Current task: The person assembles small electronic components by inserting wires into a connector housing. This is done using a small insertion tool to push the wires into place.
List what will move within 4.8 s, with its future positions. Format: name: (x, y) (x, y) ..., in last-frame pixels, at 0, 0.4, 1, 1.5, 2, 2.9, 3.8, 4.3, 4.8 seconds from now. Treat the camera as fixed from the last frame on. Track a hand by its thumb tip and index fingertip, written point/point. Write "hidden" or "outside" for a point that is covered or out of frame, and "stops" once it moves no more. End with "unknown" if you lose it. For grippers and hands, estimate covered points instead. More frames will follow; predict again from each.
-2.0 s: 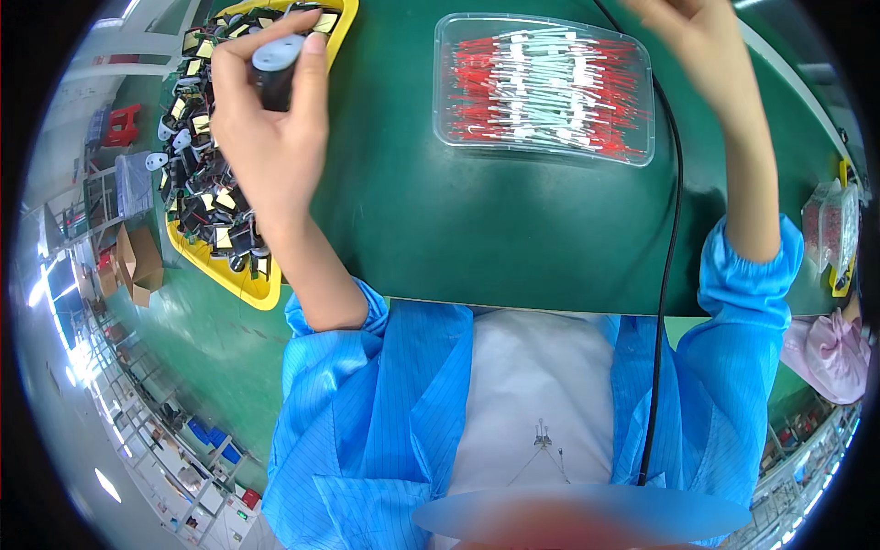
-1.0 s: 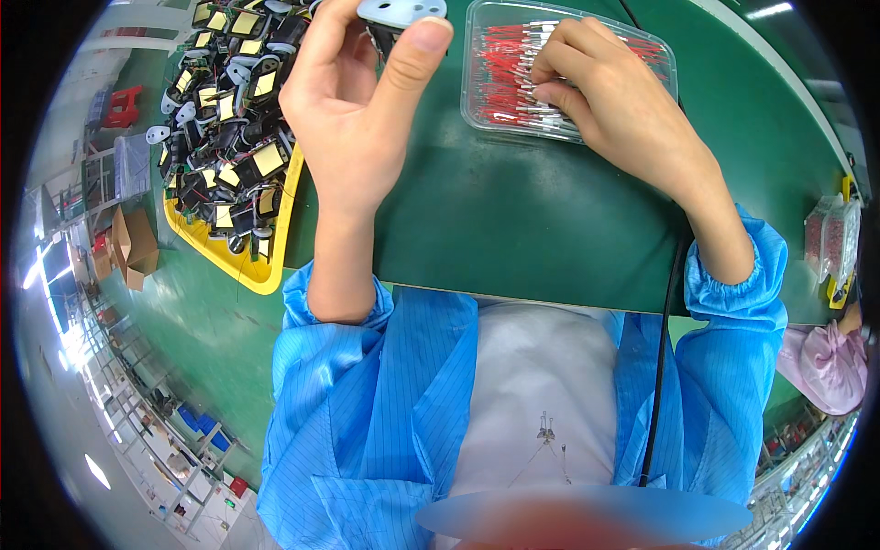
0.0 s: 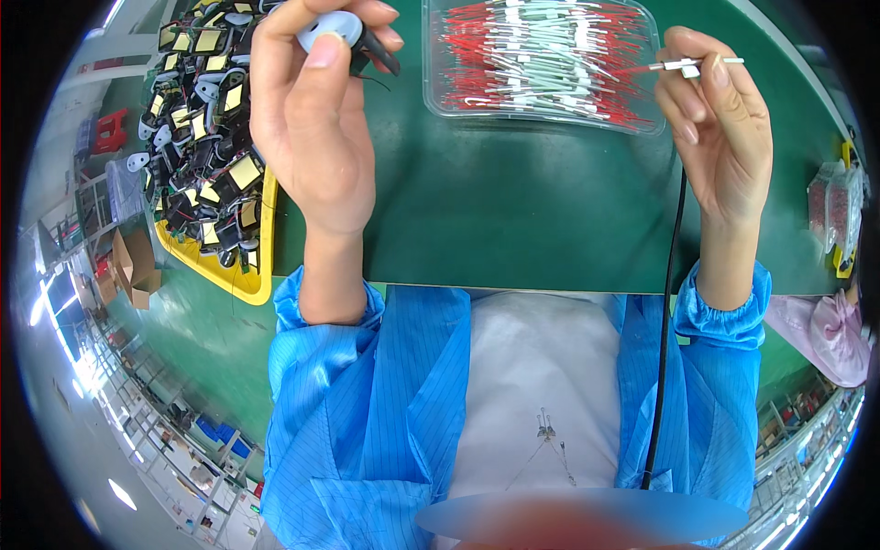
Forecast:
black electronic module with grey cap: (344, 39) (373, 40) (442, 60) (556, 162) (553, 164) (550, 157) (559, 175) (550, 164) (544, 165)
white stem with red wires: (683, 65) (692, 84) (699, 77) (716, 180) (700, 190) (663, 219) (637, 177) (630, 170) (623, 178)
left hand: (303, 57)/outside (337, 54)/outside (451, 93)/(450, 14) (564, 202)/(565, 117) (567, 212)/(564, 122) (569, 208)/(558, 118) (577, 230)/(572, 129) (583, 217)/(567, 115) (581, 223)/(556, 134)
right hand: (732, 76)/(675, 32) (730, 70)/(675, 39) (741, 83)/(689, 36) (751, 220)/(747, 150) (698, 220)/(725, 169) (638, 238)/(688, 219) (615, 190)/(640, 155) (605, 183)/(616, 150) (589, 179)/(609, 153)

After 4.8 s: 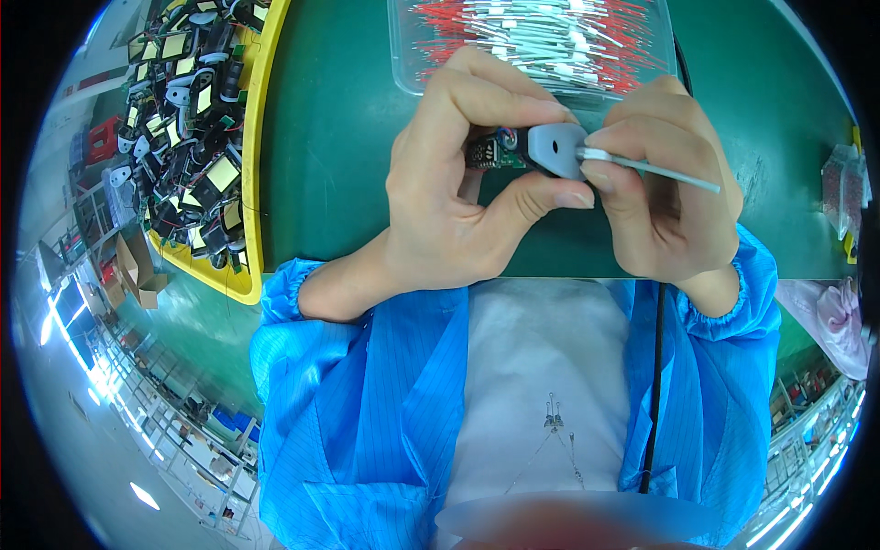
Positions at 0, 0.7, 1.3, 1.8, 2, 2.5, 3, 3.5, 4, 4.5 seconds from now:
black electronic module with grey cap: (536, 148) (546, 138) (581, 90) hidden hidden hidden hidden hidden hidden hidden
white stem with red wires: (633, 162) (643, 137) (684, 85) hidden hidden hidden hidden hidden hidden hidden
black electronic module with grey cap: hidden hidden hidden (236, 69) (225, 81) (314, 5) (400, 63) (502, 101) (527, 151) (530, 155)
white stem with red wires: hidden hidden hidden hidden hidden hidden hidden (696, 103) (715, 153) (687, 172)
left hand: (583, 215)/(549, 110) (588, 202)/(550, 96) (572, 177)/outside (245, 72)/(215, 71) (233, 78)/(214, 76) (293, 9)/outside (393, 52)/outside (477, 110)/(513, 26) (546, 216)/(541, 110) (549, 222)/(527, 130)
right hand: (591, 163)/(615, 134) (612, 164)/(620, 106) (666, 92)/(654, 61) unknown

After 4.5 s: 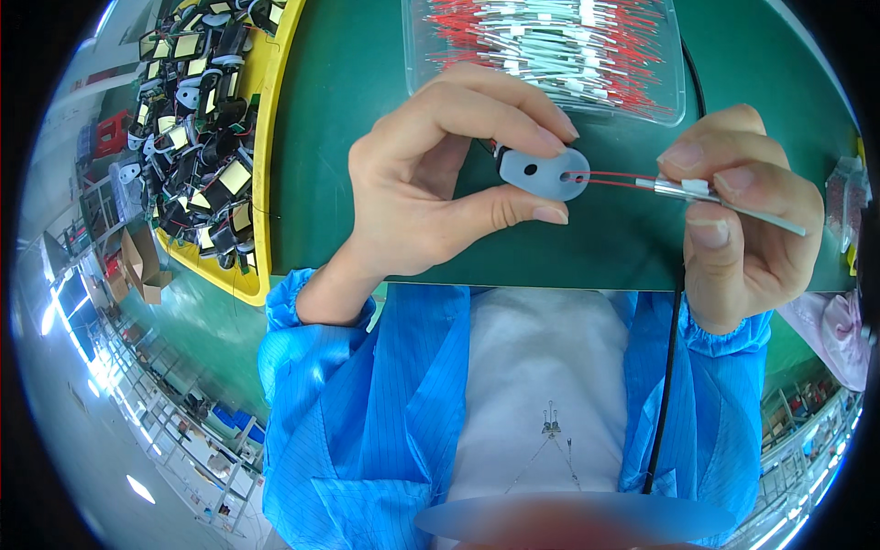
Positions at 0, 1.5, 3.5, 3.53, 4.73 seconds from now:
black electronic module with grey cap: (540, 170) (531, 157) (534, 128) (539, 127) hidden
white stem with red wires: (692, 192) (622, 164) (617, 117) (623, 117) hidden
left hand: (556, 235)/(539, 146) (571, 215)/(543, 123) (573, 183)/(543, 100) (571, 183)/(543, 97) (237, 71)/(227, 77)
right hand: (696, 231)/(724, 176) (601, 179)/(610, 143) (588, 153)/(598, 86) (588, 155)/(604, 74) unknown

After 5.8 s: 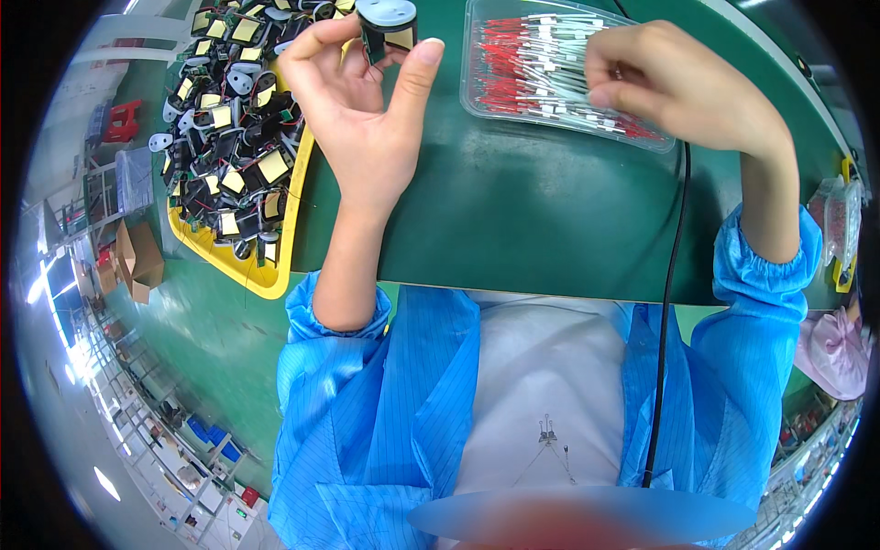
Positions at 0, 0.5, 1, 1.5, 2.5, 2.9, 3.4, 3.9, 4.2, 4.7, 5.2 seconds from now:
black electronic module with grey cap: (386, 25) (540, 96) (594, 165) (595, 180) (596, 172) (592, 172) (593, 181) (587, 185) (585, 182) (589, 166) (582, 181)
white stem with red wires: hidden (710, 91) (752, 170) (713, 208) (662, 186) (654, 183) (658, 192) (652, 202) (649, 198) (654, 172) (650, 186)
left hand: (430, 49)/(352, 17) (587, 147)/(562, 55) (611, 216)/(605, 132) (600, 218)/(605, 144) (616, 213)/(615, 145) (611, 218)/(611, 142) (616, 227)/(601, 148) (612, 236)/(598, 158) (613, 229)/(596, 151) (614, 206)/(598, 132) (608, 224)/(592, 151)
right hand: (598, 98)/(619, 92) (721, 95)/(694, 57) (769, 195)/(765, 140) (714, 239)/(734, 194) (651, 197)/(671, 166) (641, 190)/(651, 163) (632, 198)/(647, 173) (621, 201)/(637, 183) (620, 197)/(635, 172) (627, 190)/(641, 151) (627, 189)/(636, 167)

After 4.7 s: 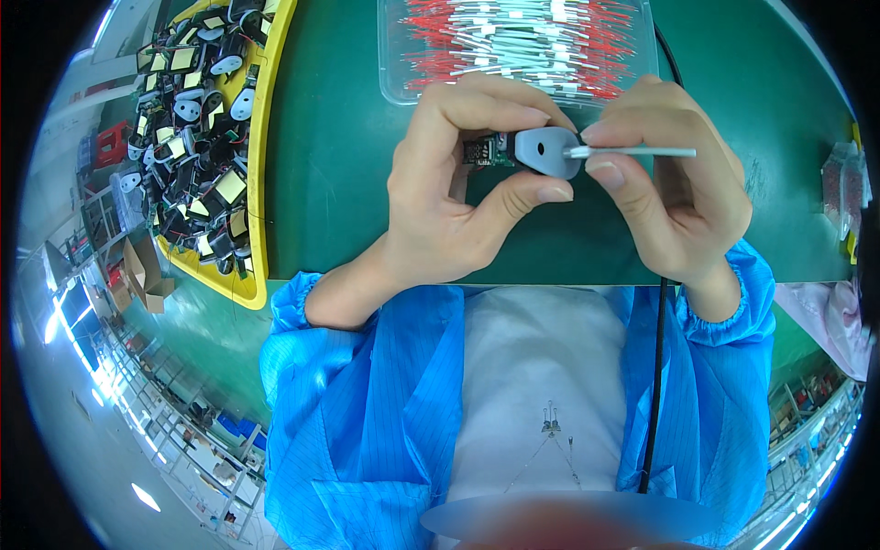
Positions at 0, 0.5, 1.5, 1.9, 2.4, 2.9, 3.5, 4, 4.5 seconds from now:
black electronic module with grey cap: (532, 151) (523, 173) (553, 143) outside hidden hidden hidden hidden hidden
white stem with red wires: (622, 151) (616, 170) (643, 135) hidden hidden hidden hidden hidden hidden
black electronic module with grey cap: (243, 102) (243, 102) (243, 102) (238, 94) (235, 89) (298, 110) (351, 41) (350, 55) (511, 142)
white stem with red wires: hidden hidden hidden hidden hidden hidden hidden (638, 44) (758, 108)
left hand: (573, 196)/(537, 108) (567, 219)/(526, 136) (578, 179)/(548, 100) (287, 55)/(255, 25) (238, 89)/(223, 91) (285, 97)/(293, 106) (322, 45)/(345, 41) (355, 77)/(308, 18) (532, 240)/(526, 92)
right hand: (587, 176)/(601, 124) (588, 175)/(595, 148) (586, 178)/(603, 101) outside unknown

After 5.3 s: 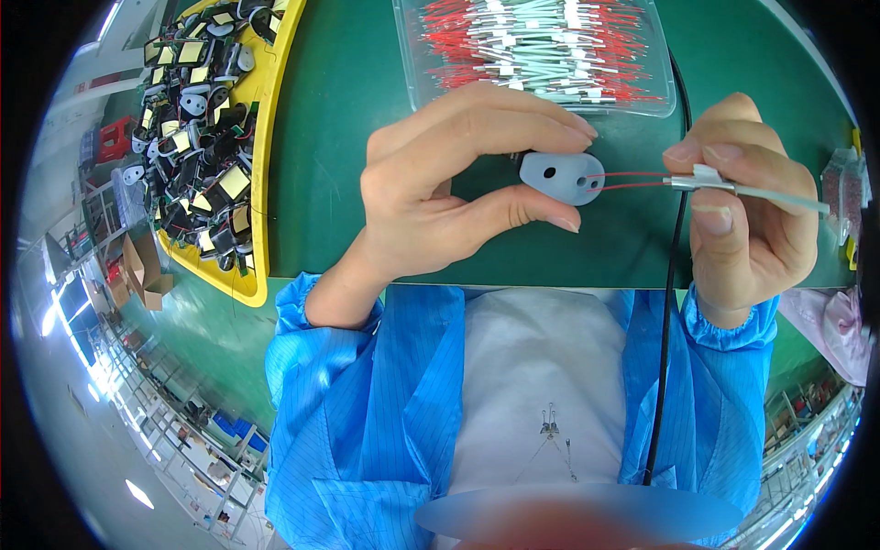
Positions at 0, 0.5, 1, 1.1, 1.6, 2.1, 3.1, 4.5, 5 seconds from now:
black electronic module with grey cap: (558, 176) (554, 174) (555, 173) (554, 172) (550, 167) (551, 165) (543, 163) (535, 155) (549, 170)
white stem with red wires: (705, 183) (682, 217) (669, 225) (669, 223) (656, 226) (659, 216) (624, 168) (619, 154) (624, 159)
right hand: (702, 218)/(715, 144) (665, 245)/(699, 187) (647, 253)/(691, 208) (648, 251)/(692, 207) (637, 248)/(679, 211) (641, 237)/(678, 199) (601, 190)/(618, 141) (580, 188)/(589, 134) (599, 169)/(607, 144)

